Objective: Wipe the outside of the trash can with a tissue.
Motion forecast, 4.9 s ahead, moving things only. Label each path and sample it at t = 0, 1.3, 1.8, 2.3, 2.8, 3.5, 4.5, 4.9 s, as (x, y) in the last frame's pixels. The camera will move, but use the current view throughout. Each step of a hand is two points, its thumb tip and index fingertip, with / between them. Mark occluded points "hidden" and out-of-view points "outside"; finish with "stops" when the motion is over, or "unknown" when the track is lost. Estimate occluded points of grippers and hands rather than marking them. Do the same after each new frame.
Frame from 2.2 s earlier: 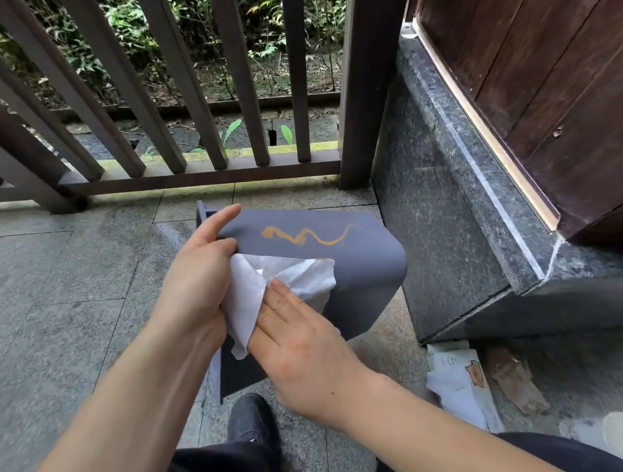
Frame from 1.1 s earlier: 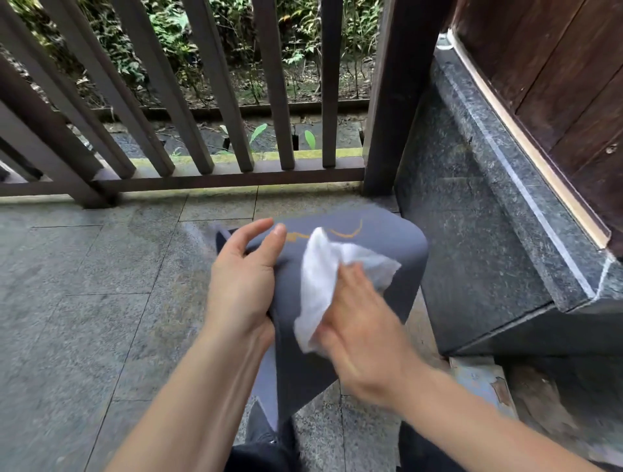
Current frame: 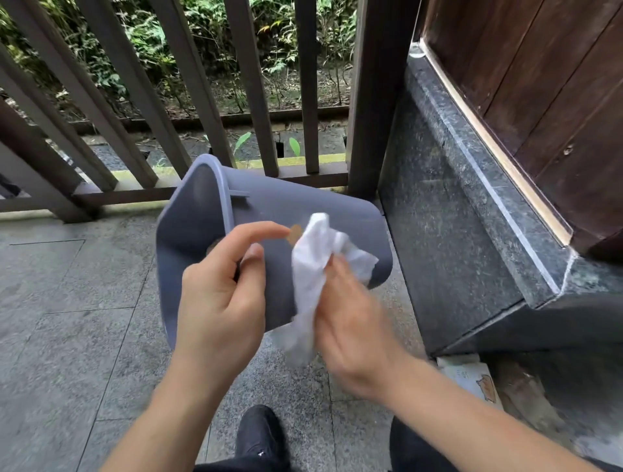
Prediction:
gray plastic trash can: (273, 253) (326, 280) (389, 323) (320, 288) (301, 318) (343, 345) (354, 311) (260, 310)
white tissue: (316, 268) (377, 267) (317, 294) (378, 279) (330, 269) (353, 276) (290, 326) (394, 282)
left hand: (252, 249)/(287, 240) (314, 267)/(321, 204) (295, 255)/(293, 209) (303, 254)/(311, 204) (311, 259)/(321, 207) (349, 291)/(347, 205) (269, 286)/(253, 252) (231, 262)/(216, 216)
right hand: (301, 301)/(299, 269) (386, 245)/(375, 247) (285, 322)/(278, 259) (386, 260)/(376, 232) (312, 268)/(305, 260) (349, 248)/(334, 245) (299, 328)/(280, 315) (400, 267)/(389, 262)

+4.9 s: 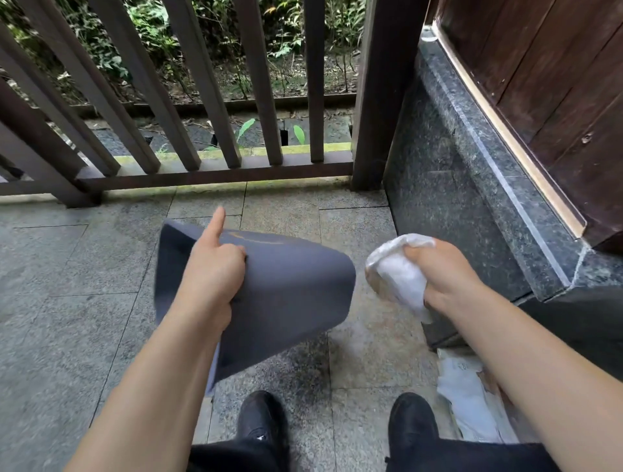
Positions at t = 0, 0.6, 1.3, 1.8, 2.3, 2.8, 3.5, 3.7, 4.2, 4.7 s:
gray plastic trash can: (263, 297) (302, 287) (376, 284) (297, 236) (293, 243) (287, 231) (330, 230) (328, 261) (345, 275) (334, 277)
white tissue: (399, 272) (336, 244) (311, 278) (284, 278) (336, 272) (332, 258) (299, 271) (405, 213) (385, 201) (330, 215)
left hand: (234, 248)/(219, 201) (285, 224)/(291, 168) (268, 241)/(255, 222) (241, 232)/(258, 202) (248, 226)/(264, 200) (277, 232)/(293, 199) (278, 240)/(289, 200) (300, 246)/(312, 206) (315, 267)/(321, 199) (305, 264)/(310, 198)
right hand: (405, 257)/(395, 252) (314, 256)/(307, 237) (280, 327)/(264, 281) (273, 323)/(258, 281) (326, 304)/(312, 269) (318, 287)/(306, 266) (299, 303)/(276, 266) (395, 219)/(386, 214) (378, 209)/(366, 192) (336, 245)/(318, 215)

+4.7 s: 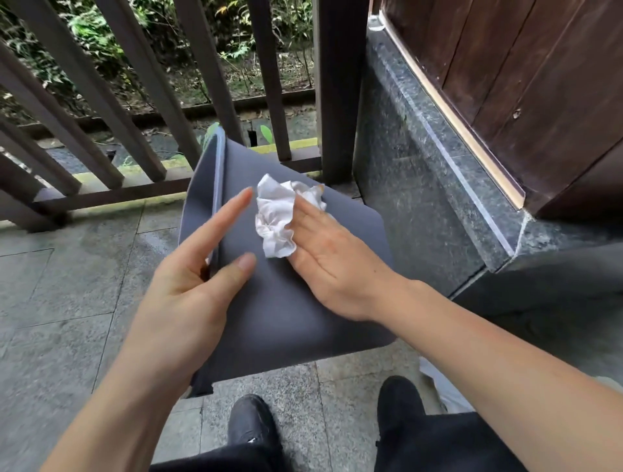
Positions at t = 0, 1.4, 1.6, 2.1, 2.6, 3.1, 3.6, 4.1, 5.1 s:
gray plastic trash can: (282, 272) (258, 296) (253, 307) (326, 303) (267, 310) (334, 307) (264, 339) (247, 311) (298, 247)
white tissue: (280, 212) (332, 239) (286, 244) (257, 278) (301, 220) (257, 273) (271, 270) (326, 233) (253, 258)
left hand: (252, 263)/(248, 197) (240, 249)/(241, 197) (260, 273)/(249, 188) (246, 220)/(238, 185) (266, 251)/(251, 177) (238, 241)/(248, 226) (247, 224)/(238, 221) (192, 235)/(207, 217) (221, 229)/(235, 206)
right hand: (289, 241)/(269, 213) (321, 247)/(315, 245) (265, 277)/(264, 252) (227, 346)/(216, 289) (268, 262)/(278, 232) (237, 338)/(225, 278) (262, 305)/(259, 255) (305, 261)/(308, 237) (258, 296)/(235, 258)

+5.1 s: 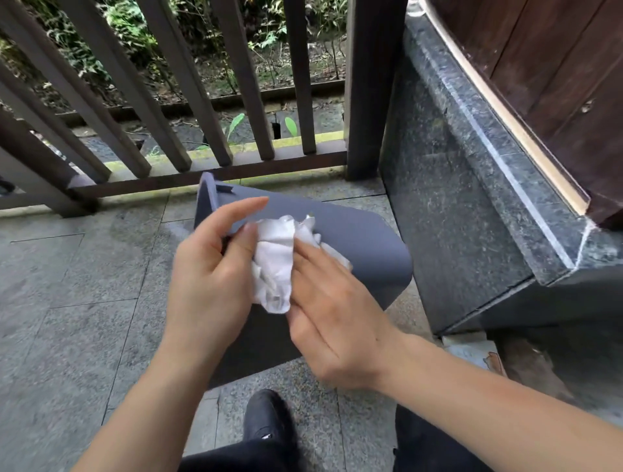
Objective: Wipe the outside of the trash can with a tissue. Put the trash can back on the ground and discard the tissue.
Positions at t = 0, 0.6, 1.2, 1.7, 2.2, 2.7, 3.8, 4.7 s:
gray plastic trash can: (331, 248) (278, 308) (273, 215) (260, 286) (219, 268) (227, 263) (311, 303) (364, 228)
white tissue: (282, 258) (351, 234) (263, 276) (374, 220) (283, 298) (280, 281) (375, 234) (414, 266)
left hand: (251, 225)/(266, 202) (213, 230)/(221, 202) (169, 198)/(165, 164) (147, 235)/(144, 199) (151, 230)/(151, 199) (142, 216)/(136, 185) (304, 283)/(331, 285) (321, 247)/(343, 252)
right hand: (286, 298)/(263, 256) (342, 262)/(334, 243) (281, 319)/(259, 264) (360, 241)/(364, 240) (262, 335)/(271, 305) (265, 343)/(260, 277) (388, 232)/(362, 230) (423, 268)/(422, 269)

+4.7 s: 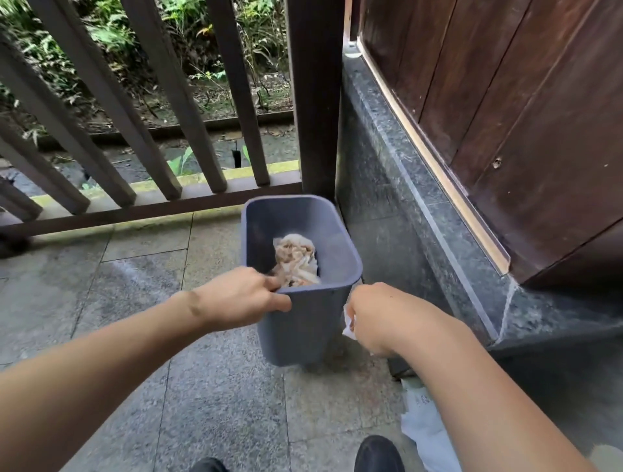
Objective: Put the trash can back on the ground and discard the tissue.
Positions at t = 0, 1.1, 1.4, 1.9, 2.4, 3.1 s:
gray plastic trash can: (300, 277) (286, 274) (287, 273) (292, 274) (290, 275) (287, 278)
white tissue: (349, 323) (320, 321) (310, 309) (324, 272) (317, 268) hidden
left hand: (251, 302)/(277, 305) (253, 309)/(256, 282) (278, 317)/(243, 274) (295, 317)/(247, 277) (294, 314)/(244, 269) (296, 308)/(256, 265)
right hand: (357, 326)/(358, 326) (321, 311)/(319, 318) (320, 300)/(307, 295) (338, 267)/(314, 265) (326, 256)/(318, 260) (331, 275)/(335, 255)

